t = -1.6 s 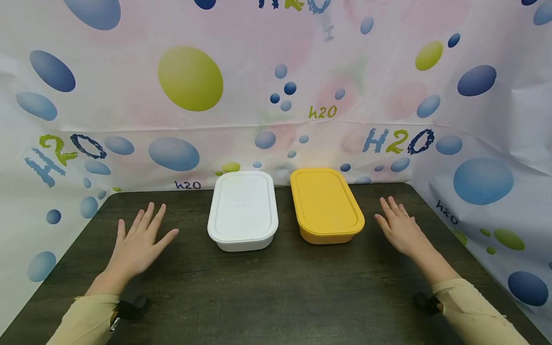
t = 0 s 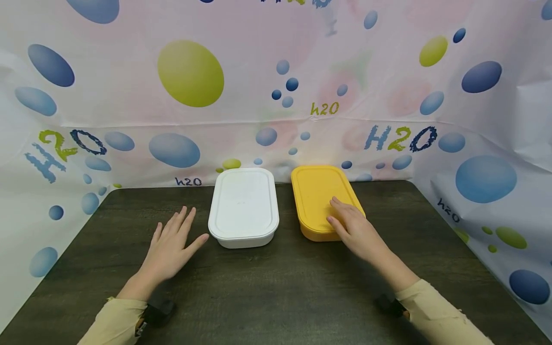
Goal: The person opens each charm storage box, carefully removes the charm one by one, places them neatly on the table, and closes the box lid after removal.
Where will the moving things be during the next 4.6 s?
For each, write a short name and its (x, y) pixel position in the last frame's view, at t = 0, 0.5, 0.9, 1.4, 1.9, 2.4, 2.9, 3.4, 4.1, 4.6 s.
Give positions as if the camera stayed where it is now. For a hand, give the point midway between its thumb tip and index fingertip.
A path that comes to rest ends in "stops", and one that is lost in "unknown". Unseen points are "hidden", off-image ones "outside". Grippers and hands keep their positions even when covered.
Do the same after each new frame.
right hand: (328, 211) (310, 213) (293, 216) (276, 222) (269, 223) (269, 221) unknown

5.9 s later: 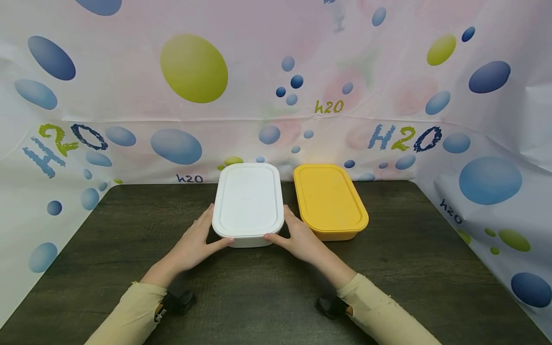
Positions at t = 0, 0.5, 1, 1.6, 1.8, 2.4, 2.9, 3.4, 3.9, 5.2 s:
white plastic lid: (248, 198) (246, 195) (242, 192) (235, 188) (233, 187) (225, 183) (219, 180) (209, 185) (196, 191) (163, 200)
right hand: (273, 219) (272, 215) (270, 208) (260, 208) (257, 208) (244, 217) (234, 214) (222, 217) (207, 231) (173, 251)

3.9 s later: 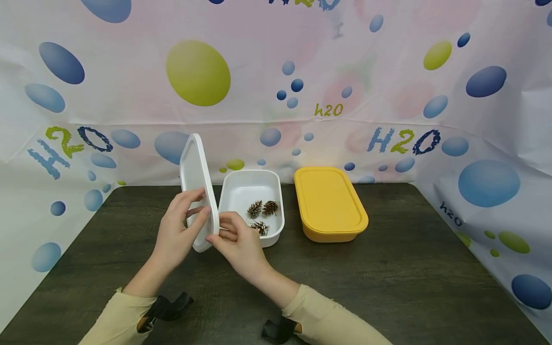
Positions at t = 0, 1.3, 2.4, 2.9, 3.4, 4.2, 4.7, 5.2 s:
white plastic lid: (198, 191) (166, 199) (141, 216) (136, 224) (132, 225) (128, 223) stops
left hand: (205, 199) (144, 192) (97, 208) (95, 220) (86, 227) unknown
right hand: (208, 230) (175, 250) (186, 251) (175, 255) (164, 253) (155, 250) (147, 252) (144, 253)

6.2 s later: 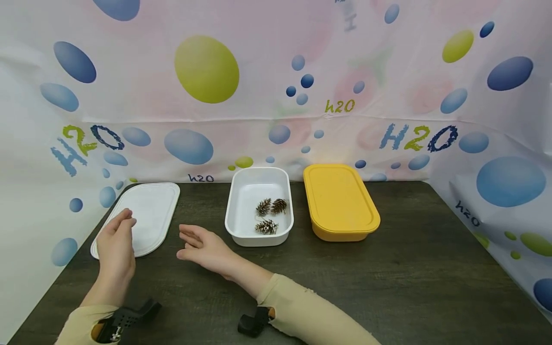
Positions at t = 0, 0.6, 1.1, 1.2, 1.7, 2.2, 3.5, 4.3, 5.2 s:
yellow plastic lid: (341, 197) (341, 197) (341, 197) (341, 197) (341, 197) (341, 197) (340, 198) (340, 198) (339, 185)
left hand: (126, 214) (183, 208) (235, 210) (246, 210) (281, 212) (307, 215) (318, 216) (318, 216) (310, 212)
right hand: (176, 239) (222, 226) (269, 219) (279, 217) (305, 210) (327, 206) (370, 203) (371, 200) (368, 186)

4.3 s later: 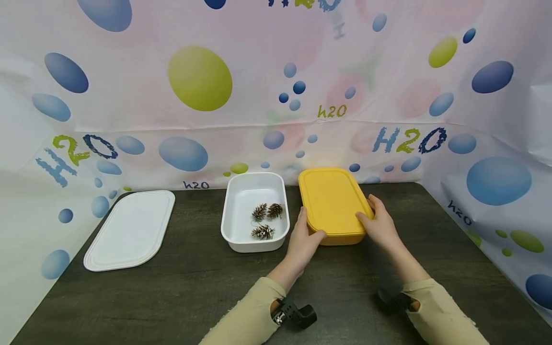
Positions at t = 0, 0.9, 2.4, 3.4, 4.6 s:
yellow plastic lid: (335, 200) (333, 188) (305, 174) (280, 183) (269, 188)
left hand: (313, 219) (305, 215) (292, 199) (281, 186) (236, 188)
right hand: (365, 202) (361, 188) (320, 214) (305, 210) (302, 213)

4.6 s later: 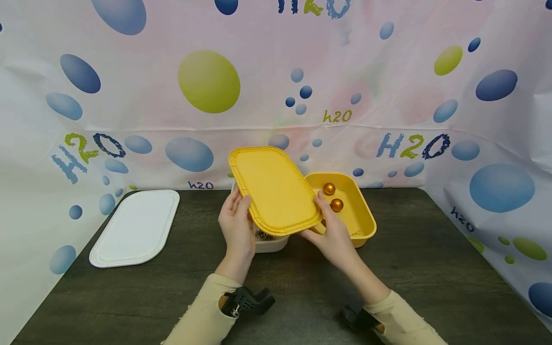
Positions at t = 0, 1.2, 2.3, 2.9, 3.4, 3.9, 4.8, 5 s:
yellow plastic lid: (274, 190) (225, 203) (193, 216) (188, 223) (192, 229) (194, 230) (197, 227) (198, 227)
left hand: (242, 189) (185, 202) (153, 216) (150, 223) (157, 227) (160, 229) (162, 234) (162, 235)
right hand: (306, 215) (261, 227) (224, 238) (216, 251) (215, 262) (216, 260) stops

